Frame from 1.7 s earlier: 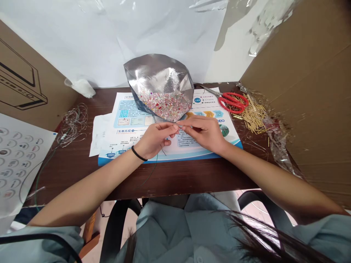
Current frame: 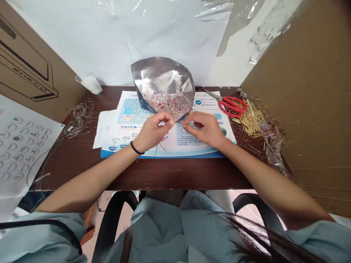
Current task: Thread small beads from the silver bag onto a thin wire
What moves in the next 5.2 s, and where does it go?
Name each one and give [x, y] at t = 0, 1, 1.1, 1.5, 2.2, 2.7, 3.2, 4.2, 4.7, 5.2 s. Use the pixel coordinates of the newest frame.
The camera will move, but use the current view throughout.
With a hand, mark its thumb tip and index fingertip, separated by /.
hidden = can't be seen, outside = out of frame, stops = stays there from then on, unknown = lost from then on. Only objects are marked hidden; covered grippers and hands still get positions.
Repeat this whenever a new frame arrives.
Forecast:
thin green wire: [157, 146] [161, 142] [160, 141] [158, 138] [158, 142] [161, 149] [157, 142] [157, 135] [158, 141] [158, 149]
left hand: [176, 123]/[172, 126] [174, 109]/[167, 112] [167, 108]/[162, 110] [162, 110]/[161, 111] [170, 114]/[169, 116] [180, 122]/[181, 126] [171, 116]/[172, 121] [164, 105]/[164, 107] [184, 121]/[183, 121] [186, 122]/[183, 120]
right hand: [184, 125]/[183, 126] [200, 110]/[197, 105] [202, 109]/[200, 104] [202, 108]/[202, 102] [201, 105]/[198, 104] [181, 126]/[180, 124] [184, 123]/[183, 127] [195, 108]/[196, 111] [191, 112]/[190, 113] [189, 119]/[187, 122]

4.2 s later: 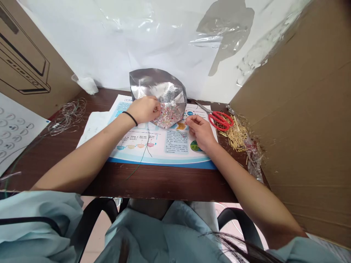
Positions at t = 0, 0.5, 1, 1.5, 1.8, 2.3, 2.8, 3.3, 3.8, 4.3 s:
thin green wire: [148, 141] [146, 147] [145, 155] [145, 155] [145, 155] [145, 155] [144, 154] [144, 155] [147, 143] [147, 145]
left hand: [157, 113]/[157, 115] [174, 130]/[173, 130] [175, 132]/[173, 129] [177, 132]/[173, 130] [177, 131]/[174, 130] [178, 131]/[175, 132] [178, 130]/[174, 132] [175, 127]/[171, 132] [153, 103]/[145, 110] [157, 107]/[151, 115]
right hand: [185, 119]/[187, 122] [182, 122]/[181, 123] [179, 129]/[176, 131] [178, 130]/[175, 132] [179, 128]/[176, 132] [177, 129]/[174, 131] [176, 130]/[173, 131] [176, 131]/[174, 133] [179, 133]/[177, 136] [190, 116]/[186, 124]

